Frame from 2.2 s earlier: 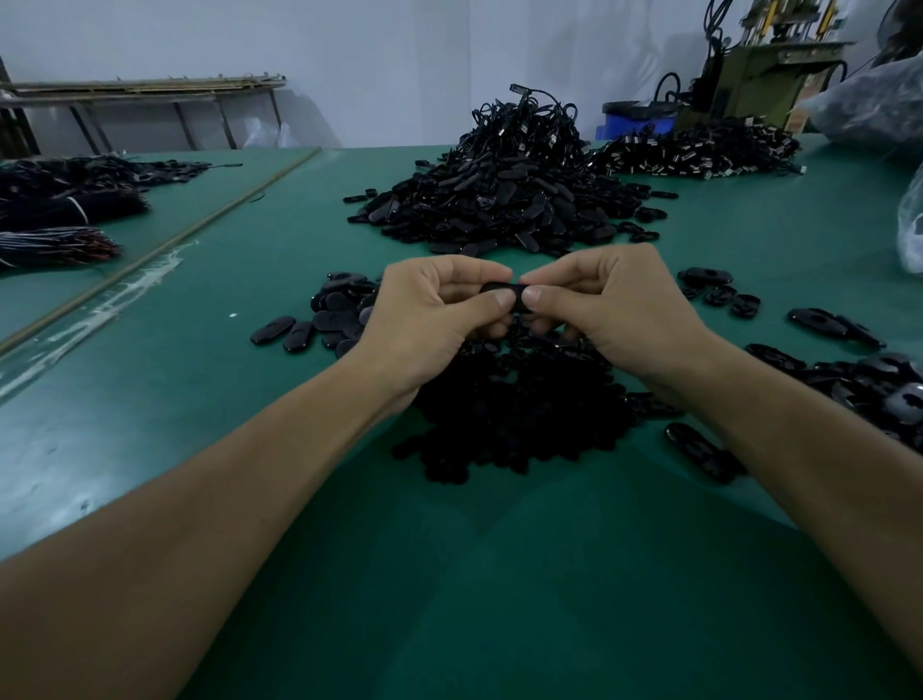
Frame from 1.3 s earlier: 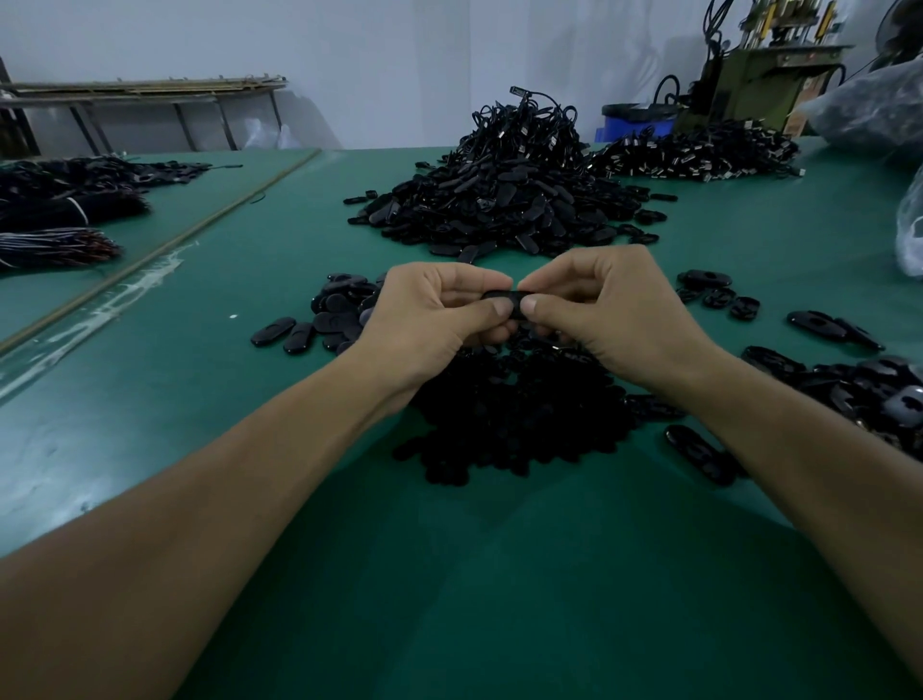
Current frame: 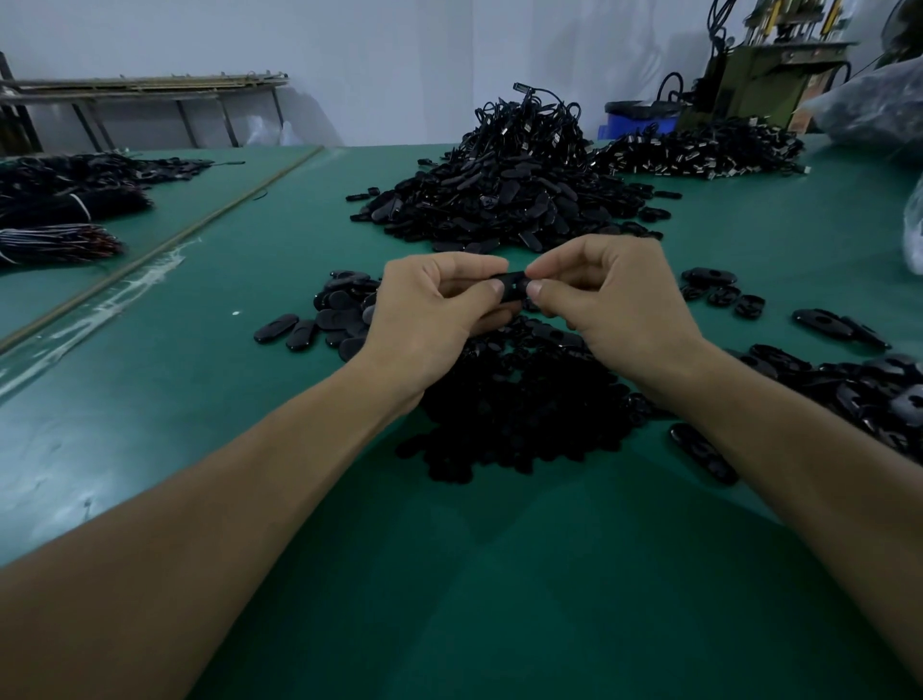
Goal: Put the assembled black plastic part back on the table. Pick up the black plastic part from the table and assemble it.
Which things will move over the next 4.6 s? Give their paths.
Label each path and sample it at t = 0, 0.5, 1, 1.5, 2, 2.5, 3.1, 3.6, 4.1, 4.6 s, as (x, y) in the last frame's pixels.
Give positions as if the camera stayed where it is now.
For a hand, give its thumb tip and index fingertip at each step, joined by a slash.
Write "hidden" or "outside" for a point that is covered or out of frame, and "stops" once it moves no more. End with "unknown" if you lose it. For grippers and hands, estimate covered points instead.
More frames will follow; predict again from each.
black oval plastic shell: (512, 286) (512, 285) (514, 285) (506, 287) (509, 287) (508, 295) (518, 291) (517, 292) (511, 290) (426, 270)
left hand: (495, 291)/(506, 271) (507, 303)/(516, 273) (508, 302)/(513, 269) (497, 298)/(505, 273) (503, 301)/(511, 276) (504, 309)/(516, 287) (510, 296)/(515, 282) (510, 294)/(514, 275) (511, 299)/(511, 279) (430, 253)/(435, 236)
right hand: (527, 282)/(528, 276) (528, 284)/(525, 280) (535, 278)/(530, 275) (524, 291)/(523, 287) (529, 279)/(519, 274) (528, 290)/(509, 285) (519, 302)/(524, 290) (524, 297)/(528, 293) (525, 293)/(526, 292) (545, 319)/(564, 341)

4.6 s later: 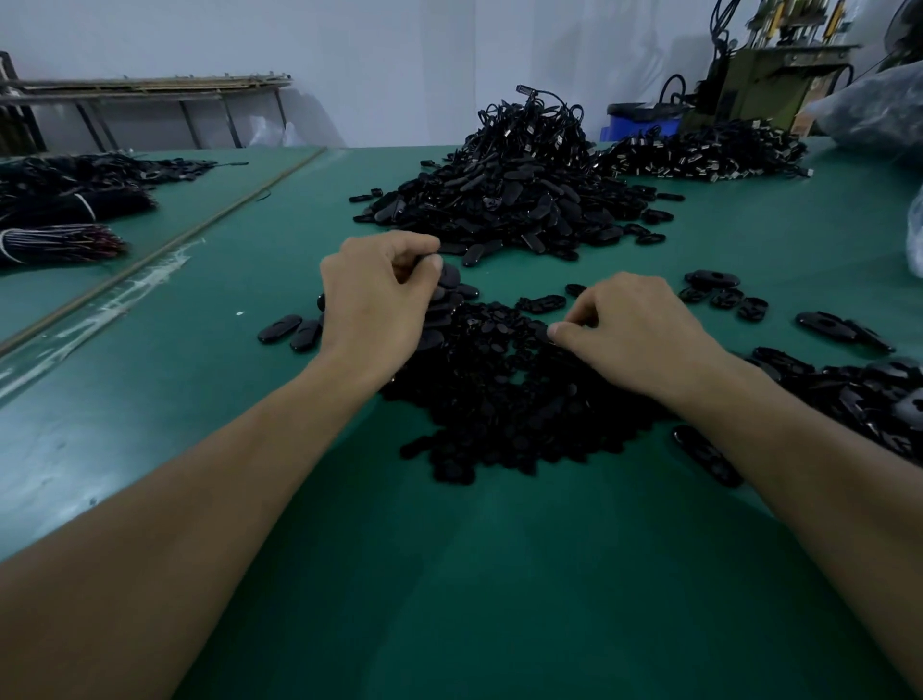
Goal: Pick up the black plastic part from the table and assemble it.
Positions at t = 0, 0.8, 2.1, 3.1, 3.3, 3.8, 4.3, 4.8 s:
black oval plastic shell: hidden hidden (560, 326) (559, 323) (559, 319) (570, 309) (523, 287) (523, 300)
left hand: (433, 254)/(438, 238) (450, 275)/(465, 275) (502, 294)/(502, 288) (502, 296)/(502, 291) (500, 294)/(500, 292) (500, 296)/(501, 292) (519, 284)/(519, 284) (516, 294)/(510, 274)
right hand: (548, 321)/(567, 343) (540, 321)/(553, 334) (567, 320)/(553, 314) (565, 312)/(557, 313) (563, 306)/(547, 311) (586, 303)/(562, 279) (533, 292)/(505, 269) (553, 268)/(534, 260)

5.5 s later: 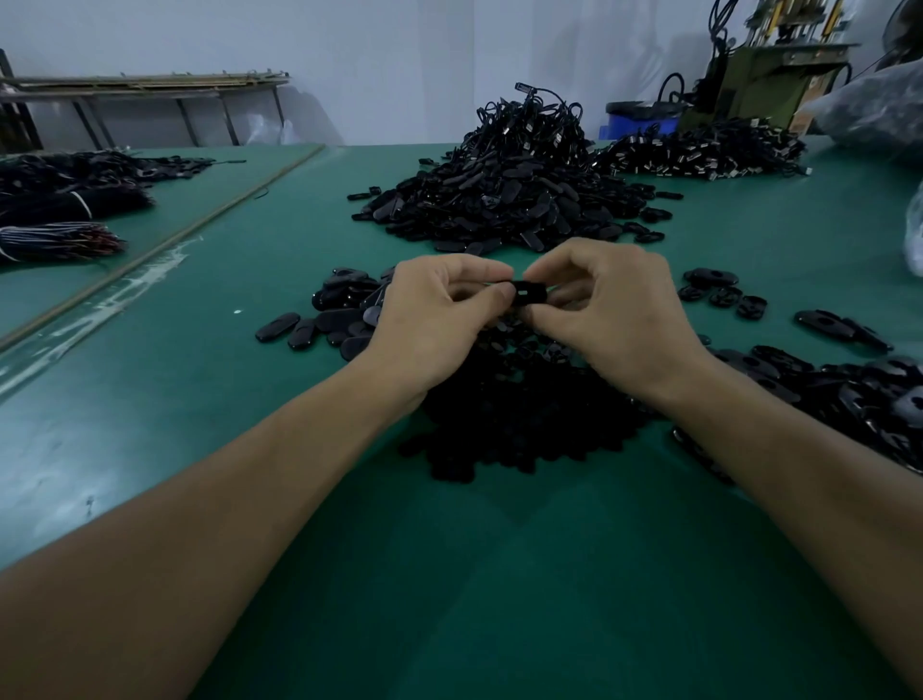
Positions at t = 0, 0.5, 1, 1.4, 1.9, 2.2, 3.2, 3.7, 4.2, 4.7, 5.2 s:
black oval plastic shell: (525, 293) (505, 284) (492, 282) (494, 285) (499, 290) (505, 292) (509, 290) (517, 288) (516, 292) (518, 287) (510, 294)
left hand: (506, 292)/(513, 279) (485, 282)/(492, 262) (474, 279)/(482, 264) (479, 285)/(485, 268) (485, 287)/(491, 272) (489, 291)/(497, 273) (495, 292)/(497, 276) (501, 297)/(503, 280) (512, 301)/(512, 282) (514, 298)/(513, 283) (499, 299)/(506, 283)
right hand: (521, 304)/(525, 283) (540, 284)/(538, 277) (503, 352)/(505, 354) (518, 313)/(525, 313) (527, 310)/(520, 298) (529, 308)/(533, 294) (533, 301)/(528, 293) (536, 281)/(536, 277) (530, 281)/(525, 278) (527, 292)/(526, 286) (519, 294)/(504, 280)

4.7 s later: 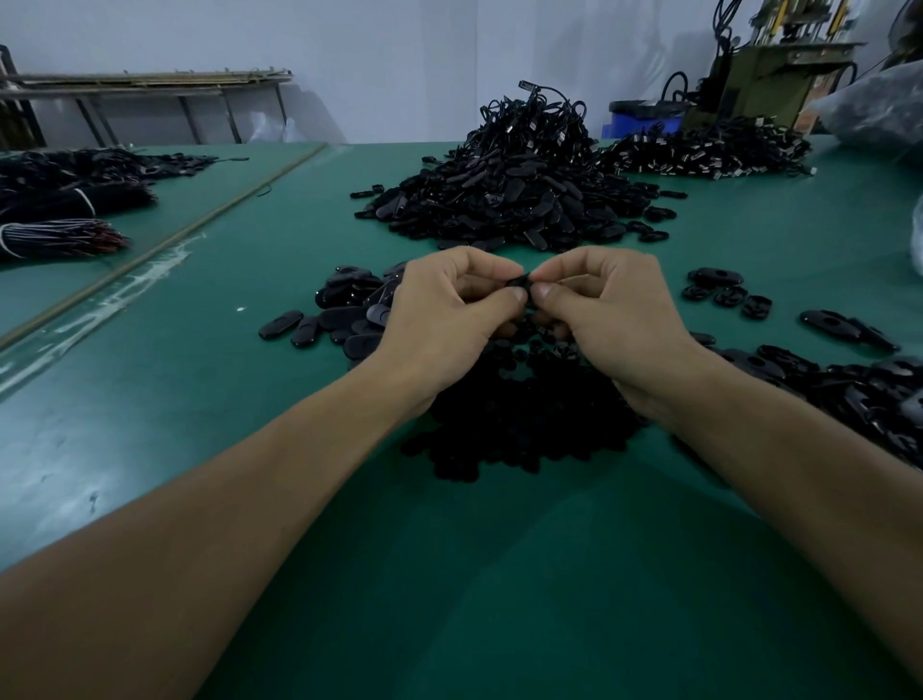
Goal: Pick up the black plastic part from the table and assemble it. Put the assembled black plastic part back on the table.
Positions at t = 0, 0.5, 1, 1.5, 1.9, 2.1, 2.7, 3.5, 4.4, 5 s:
black oval plastic shell: (522, 286) (514, 293) (517, 289) (519, 292) (517, 293) (517, 297) (430, 286) hidden hidden hidden
black oval plastic shell: hidden hidden hidden hidden hidden hidden (547, 302) (524, 287) (511, 255) (484, 256)
left hand: (518, 297)/(517, 282) (503, 298)/(510, 281) (515, 299)/(510, 278) (523, 307)/(513, 279) (518, 310)/(510, 285) (509, 305)/(502, 286) (433, 275)/(445, 261) (504, 284)/(512, 275) (515, 273)/(502, 247) (481, 267)/(473, 233)
right hand: (531, 290)/(530, 284) (523, 292)/(508, 279) (527, 292)/(522, 275) (532, 299)/(539, 292) (532, 301)/(538, 294) (538, 290)/(531, 288) (535, 309)/(548, 289) (536, 276)/(523, 269) (522, 284)/(527, 281) (507, 346)/(512, 351)

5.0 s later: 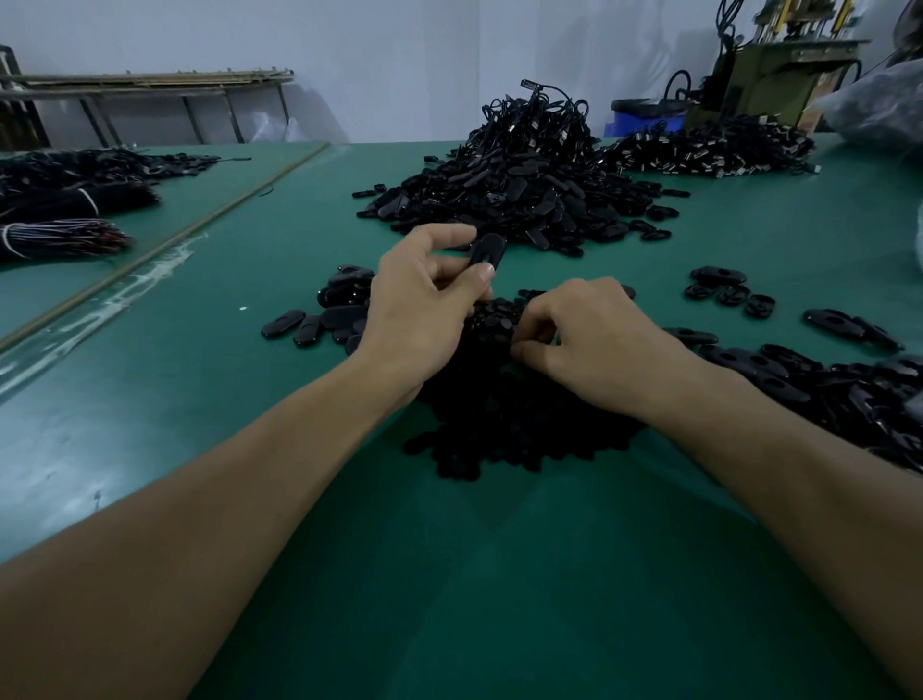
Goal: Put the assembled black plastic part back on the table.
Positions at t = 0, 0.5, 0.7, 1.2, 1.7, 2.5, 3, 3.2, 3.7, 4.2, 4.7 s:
black oval plastic shell: (486, 255) (497, 274) (497, 274) (510, 287) (512, 292) (518, 289) (517, 290) (518, 289) (497, 296) (511, 288) (514, 290)
left hand: (483, 266)/(474, 232) (487, 278)/(489, 250) (488, 279)/(491, 256) (501, 293)/(507, 271) (509, 300)/(514, 279) (518, 299)/(523, 279) (518, 297)/(524, 277) (519, 302)/(525, 279) (506, 299)/(508, 288) (514, 295)/(512, 273) (517, 303)/(514, 287)
right hand: (509, 345)/(514, 350) (546, 283)/(532, 290) (539, 293)/(513, 286) (528, 296)/(529, 289) (530, 291)/(521, 290) (533, 288)/(525, 289) (530, 287)/(523, 287) (530, 288)/(535, 283) (526, 297)/(509, 289) (524, 294)/(525, 285) (528, 290)/(532, 289)

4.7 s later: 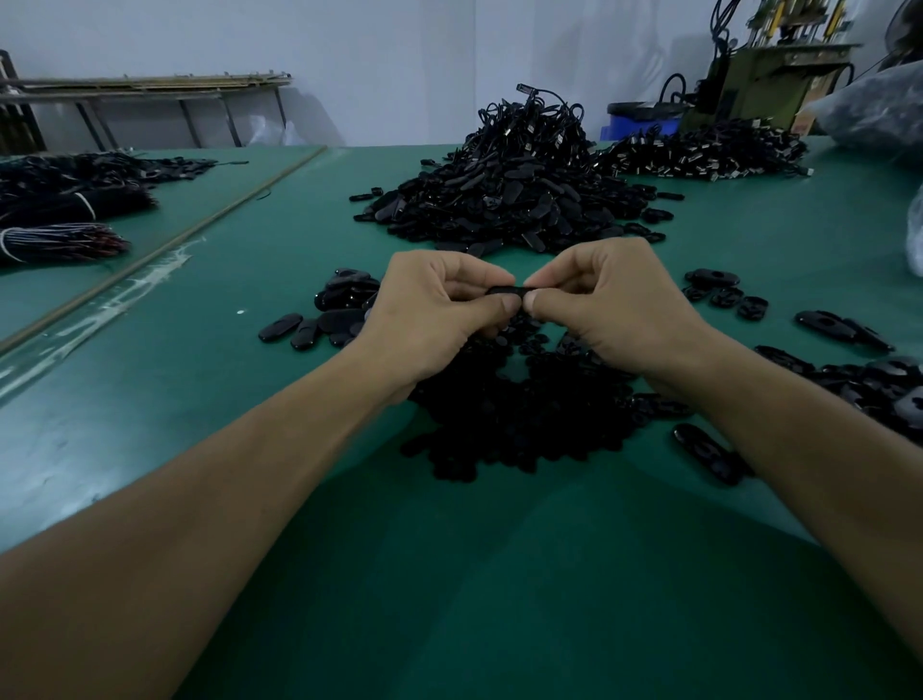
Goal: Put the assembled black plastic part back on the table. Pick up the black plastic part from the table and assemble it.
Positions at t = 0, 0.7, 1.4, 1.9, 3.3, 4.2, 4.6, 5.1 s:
black oval plastic shell: (509, 293) (426, 283) hidden hidden hidden hidden hidden hidden
black oval plastic shell: hidden hidden (570, 309) (520, 290) (486, 283) (489, 285) (489, 287) (504, 295)
left hand: (512, 306)/(509, 290) (436, 272)/(446, 267) (474, 278)/(481, 271) (508, 289)/(504, 284) (473, 278)/(481, 266) (475, 286)/(481, 274) (477, 289)/(484, 278) (488, 297)/(495, 284)
right hand: (523, 294)/(526, 292) (546, 330)/(576, 350) (586, 293)/(554, 287) (527, 302)/(531, 292) (509, 340)/(520, 345) (515, 302)/(523, 323) (529, 310)/(499, 308) (520, 297)/(513, 282)

